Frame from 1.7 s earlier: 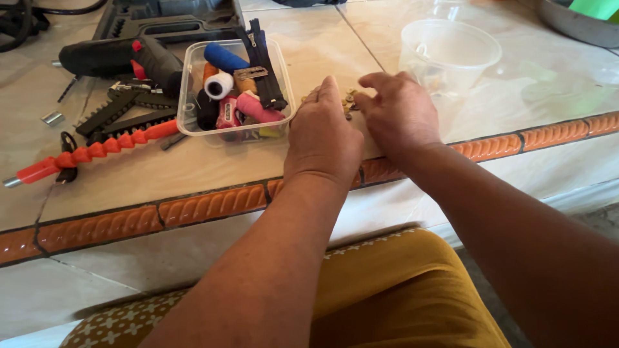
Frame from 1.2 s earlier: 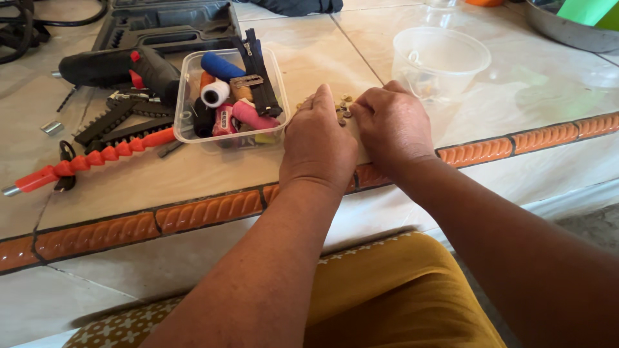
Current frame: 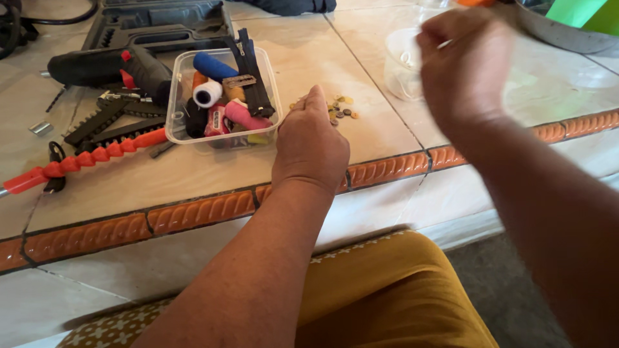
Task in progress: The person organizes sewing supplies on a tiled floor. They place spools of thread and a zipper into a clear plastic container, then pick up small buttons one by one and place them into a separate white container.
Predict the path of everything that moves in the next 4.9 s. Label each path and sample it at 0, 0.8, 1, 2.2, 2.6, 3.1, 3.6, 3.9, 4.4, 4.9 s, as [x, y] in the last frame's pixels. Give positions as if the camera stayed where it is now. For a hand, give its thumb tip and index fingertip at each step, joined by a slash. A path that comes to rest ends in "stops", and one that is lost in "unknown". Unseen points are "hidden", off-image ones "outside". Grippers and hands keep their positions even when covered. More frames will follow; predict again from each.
left hand: [322, 126]/[312, 87] [335, 122]/[315, 90] [329, 122]/[312, 88] [320, 123]/[311, 90] [322, 123]/[310, 85] [328, 120]/[314, 88] [334, 118]/[313, 88] [329, 117]/[314, 89] [326, 121]/[312, 87] [323, 122]/[313, 86]
right hand: [420, 41]/[422, 35] [353, 117]/[360, 117] [355, 119]/[359, 119] [390, 49]/[394, 44] [423, 31]/[424, 24] [346, 111]/[352, 109] [348, 108]/[358, 111] [353, 108]/[362, 115] [356, 95]/[367, 103] [432, 25]/[433, 25]

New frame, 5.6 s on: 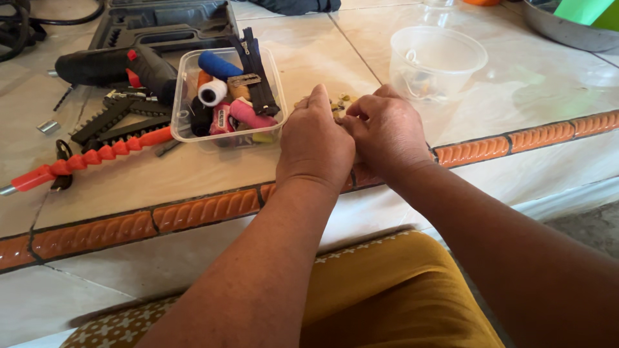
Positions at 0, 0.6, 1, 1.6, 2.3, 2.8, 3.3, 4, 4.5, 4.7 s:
small gray-brown button: [343, 116] hidden hidden [458, 34] hidden hidden hidden hidden hidden hidden
right hand: [344, 121]/[351, 118] [356, 111]/[366, 118] [360, 110]/[370, 120] [486, 7]/[487, 24] [347, 119]/[341, 103] [359, 113]/[349, 106] [366, 108]/[355, 102] [369, 108]/[357, 101] [372, 107]/[356, 103] [374, 109]/[357, 104]

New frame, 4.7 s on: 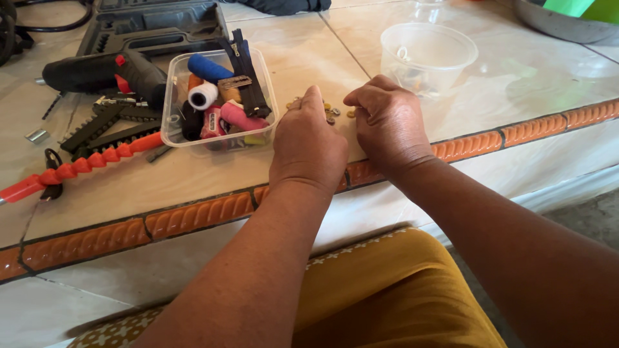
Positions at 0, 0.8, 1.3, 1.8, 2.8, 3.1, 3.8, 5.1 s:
small cream button: hidden hidden [359, 121] [358, 118] [356, 112] [358, 106] hidden hidden
right hand: [367, 108]/[349, 103] [363, 104]/[347, 99] [431, 22]/[423, 12] [351, 112]/[359, 102] [352, 112]/[361, 113] [358, 107]/[366, 111] [368, 80]/[372, 76] [354, 113]/[361, 110]

